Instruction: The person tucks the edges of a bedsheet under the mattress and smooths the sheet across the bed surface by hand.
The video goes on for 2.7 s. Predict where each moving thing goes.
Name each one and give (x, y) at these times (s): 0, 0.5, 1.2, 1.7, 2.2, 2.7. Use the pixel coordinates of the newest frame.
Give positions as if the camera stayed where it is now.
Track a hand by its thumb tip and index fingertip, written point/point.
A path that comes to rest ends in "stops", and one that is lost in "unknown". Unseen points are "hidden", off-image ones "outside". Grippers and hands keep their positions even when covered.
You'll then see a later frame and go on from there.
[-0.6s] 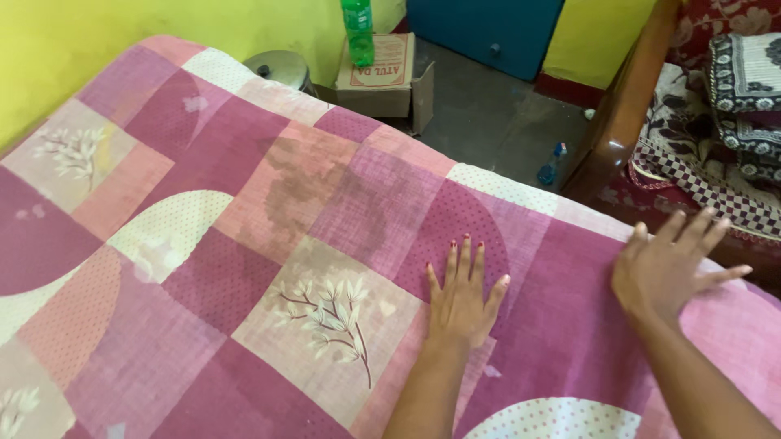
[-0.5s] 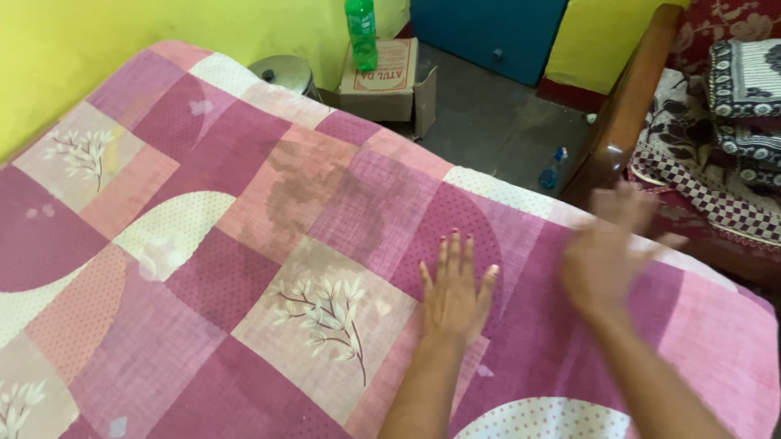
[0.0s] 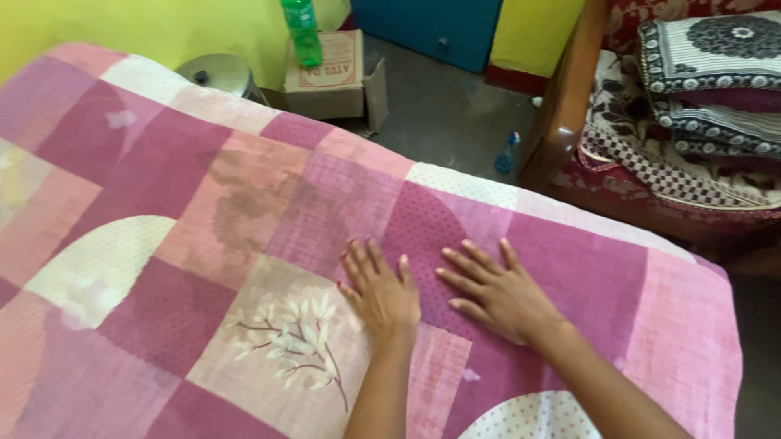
left hand: (404, 254)/(365, 233) (574, 246)/(549, 206) (472, 256)/(415, 224) (613, 281)/(598, 234) (518, 279)/(488, 240) (597, 280)/(578, 224)
right hand: (448, 308)/(438, 267) (638, 236)/(651, 217) (508, 292)/(503, 246) (631, 261)/(650, 238) (560, 314)/(556, 267) (634, 291)/(654, 242)

